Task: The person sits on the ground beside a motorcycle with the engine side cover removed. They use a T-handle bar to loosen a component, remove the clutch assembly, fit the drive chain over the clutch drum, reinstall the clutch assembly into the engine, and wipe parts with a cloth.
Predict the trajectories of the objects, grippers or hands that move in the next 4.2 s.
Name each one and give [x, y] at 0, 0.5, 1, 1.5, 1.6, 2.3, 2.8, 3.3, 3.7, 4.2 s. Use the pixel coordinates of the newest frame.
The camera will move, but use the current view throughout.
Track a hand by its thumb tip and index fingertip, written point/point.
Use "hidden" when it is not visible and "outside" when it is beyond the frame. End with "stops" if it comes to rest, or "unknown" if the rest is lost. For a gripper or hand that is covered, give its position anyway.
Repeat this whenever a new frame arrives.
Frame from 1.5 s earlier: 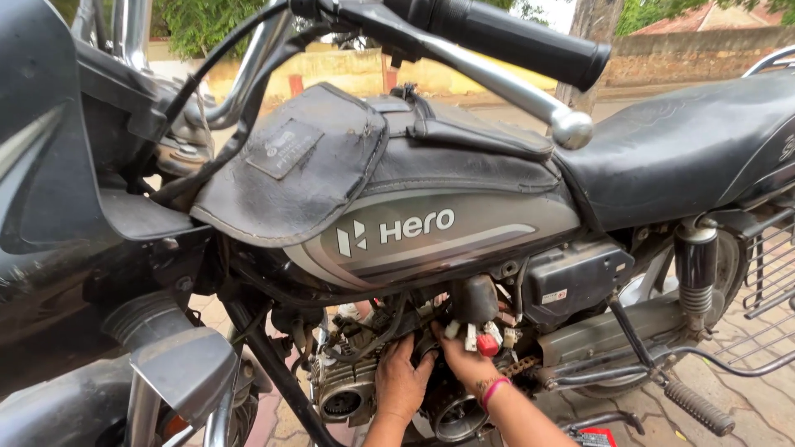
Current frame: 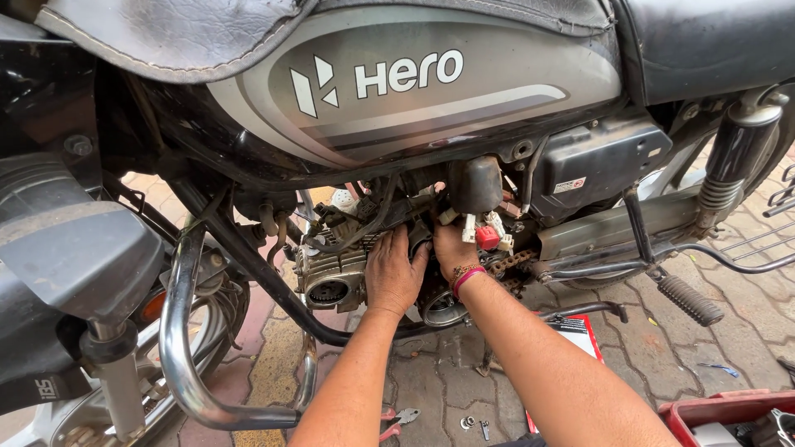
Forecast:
right hand: [432, 205]/[434, 199] [439, 222]/[439, 212] [438, 248]/[451, 240] [438, 241]/[451, 235] [438, 241]/[450, 235] [437, 241]/[451, 235] [433, 241]/[450, 237] [433, 241]/[450, 240] [431, 243]/[445, 241] [432, 240]/[443, 241]

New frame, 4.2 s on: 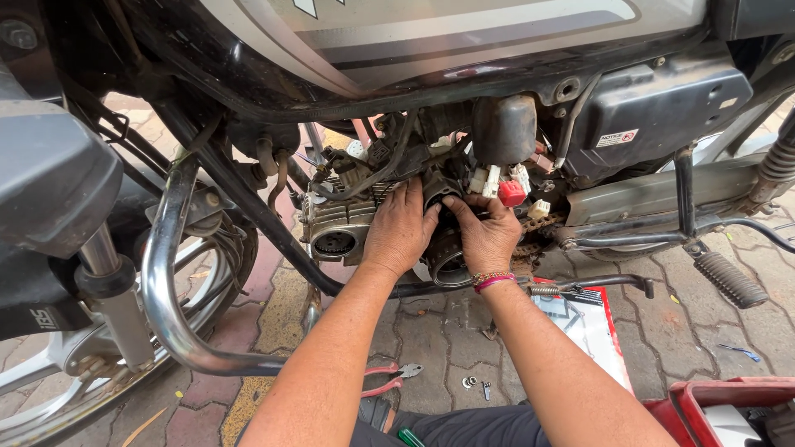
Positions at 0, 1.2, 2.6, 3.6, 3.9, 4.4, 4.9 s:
round metal clutch drum: [448, 263] [454, 251] [429, 273] stops
right hand: [449, 199]/[462, 201] [427, 262]/[503, 248] [453, 222]/[446, 213] [441, 209]/[435, 191] [432, 215]/[430, 194] [441, 214]/[437, 195] [441, 215]/[437, 197]

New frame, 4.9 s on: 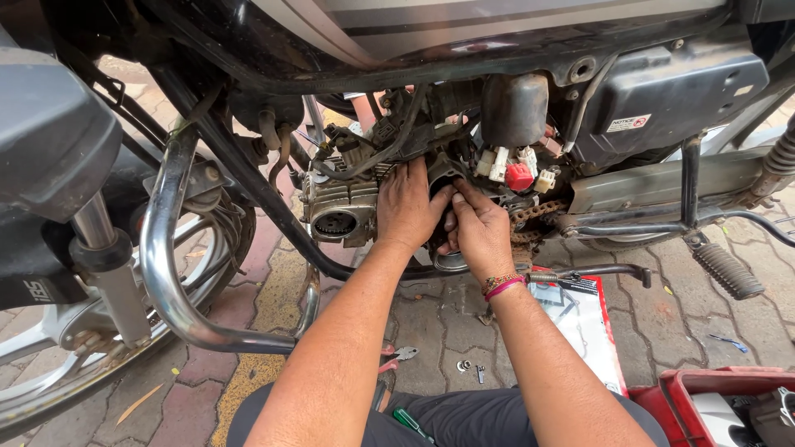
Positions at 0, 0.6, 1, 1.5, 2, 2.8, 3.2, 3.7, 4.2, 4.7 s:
round metal clutch drum: [447, 258] [447, 258] [447, 258] [447, 258] [447, 258] [472, 230] stops
left hand: [450, 191]/[419, 155] [453, 188]/[421, 149] [453, 187]/[423, 150] [447, 185]/[421, 150] [430, 252]/[410, 225] [461, 228]/[473, 249] [461, 226]/[474, 241] [443, 247]/[454, 262] [375, 333]/[361, 325] [377, 335]/[366, 329]
right hand: [456, 197]/[452, 179] [461, 198]/[455, 179] [468, 203]/[466, 185] [487, 209]/[490, 192] [495, 243]/[511, 226] [477, 222]/[494, 224] [482, 224]/[487, 225] [509, 241]/[514, 238] [604, 363]/[588, 355] [603, 368]/[587, 364]

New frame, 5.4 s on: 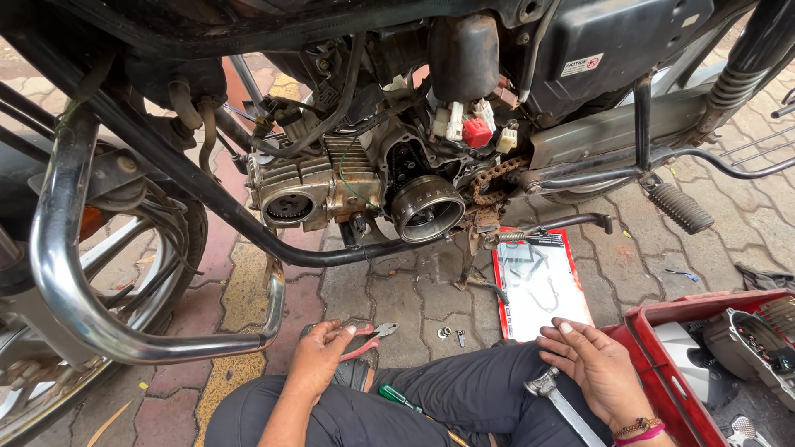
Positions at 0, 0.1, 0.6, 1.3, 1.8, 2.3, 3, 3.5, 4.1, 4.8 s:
small metal bolt: [461, 338] [461, 338] [461, 338] hidden hidden [400, 327] [359, 367] [336, 393] [381, 421] [392, 406]
dark blue patterned cloth: hidden hidden hidden hidden hidden hidden outside [400, 437] [392, 417] [409, 416]
left hand: [351, 327]/[337, 322] [351, 327]/[337, 322] [356, 329]/[340, 320] [357, 334]/[343, 323] [350, 347]/[335, 338] [373, 340]/[377, 336] [350, 377]/[357, 381] [324, 396]/[334, 400] [371, 420]/[378, 425] [380, 403]/[392, 404]
right hand: [572, 326]/[556, 322] [572, 326]/[555, 322] [569, 322]/[553, 319] [455, 333]/[458, 328] [452, 334]/[453, 331] [401, 336]/[407, 324] outside [420, 408]/[406, 401] [399, 420]/[390, 409] [409, 413]/[401, 398]

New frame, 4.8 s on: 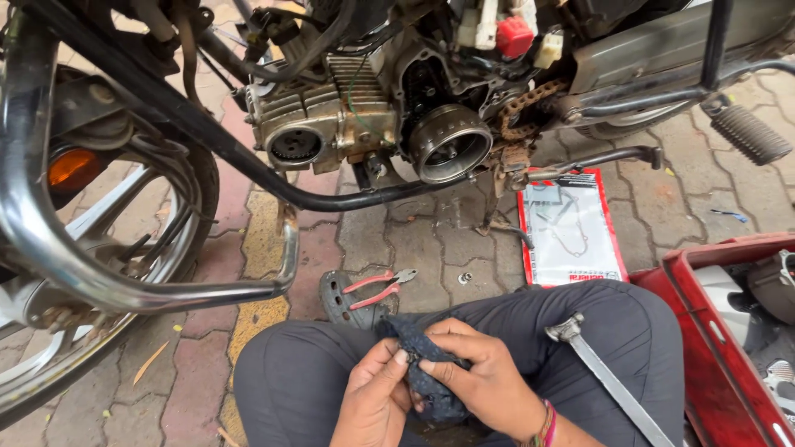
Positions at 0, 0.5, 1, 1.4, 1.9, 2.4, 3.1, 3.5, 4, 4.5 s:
small metal bolt: [411, 356] [419, 331] [408, 324] [404, 336] [409, 337] [425, 357] hidden hidden hidden [300, 342]
dark blue patterned cloth: [429, 366] [450, 350] [483, 355] [458, 339] [466, 352] [468, 347] [476, 352] [473, 359] [463, 363] [418, 361]
left hand: [400, 353]/[411, 354] [409, 340]/[420, 342] [396, 331]/[407, 332] [402, 343]/[395, 336] [405, 354]/[402, 347] [404, 352]/[415, 353] [404, 361]/[390, 338] [415, 362]/[406, 348] [415, 374]/[413, 351] [281, 355]/[287, 341]
right hand: [429, 364]/[421, 349] [464, 323]/[456, 320] [522, 311]/[470, 315] [466, 333]/[450, 316] [437, 360]/[438, 334] [458, 352]/[456, 326] [457, 359]/[450, 341] [450, 364]/[449, 345] [456, 358]/[446, 342] [403, 380]/[399, 376]

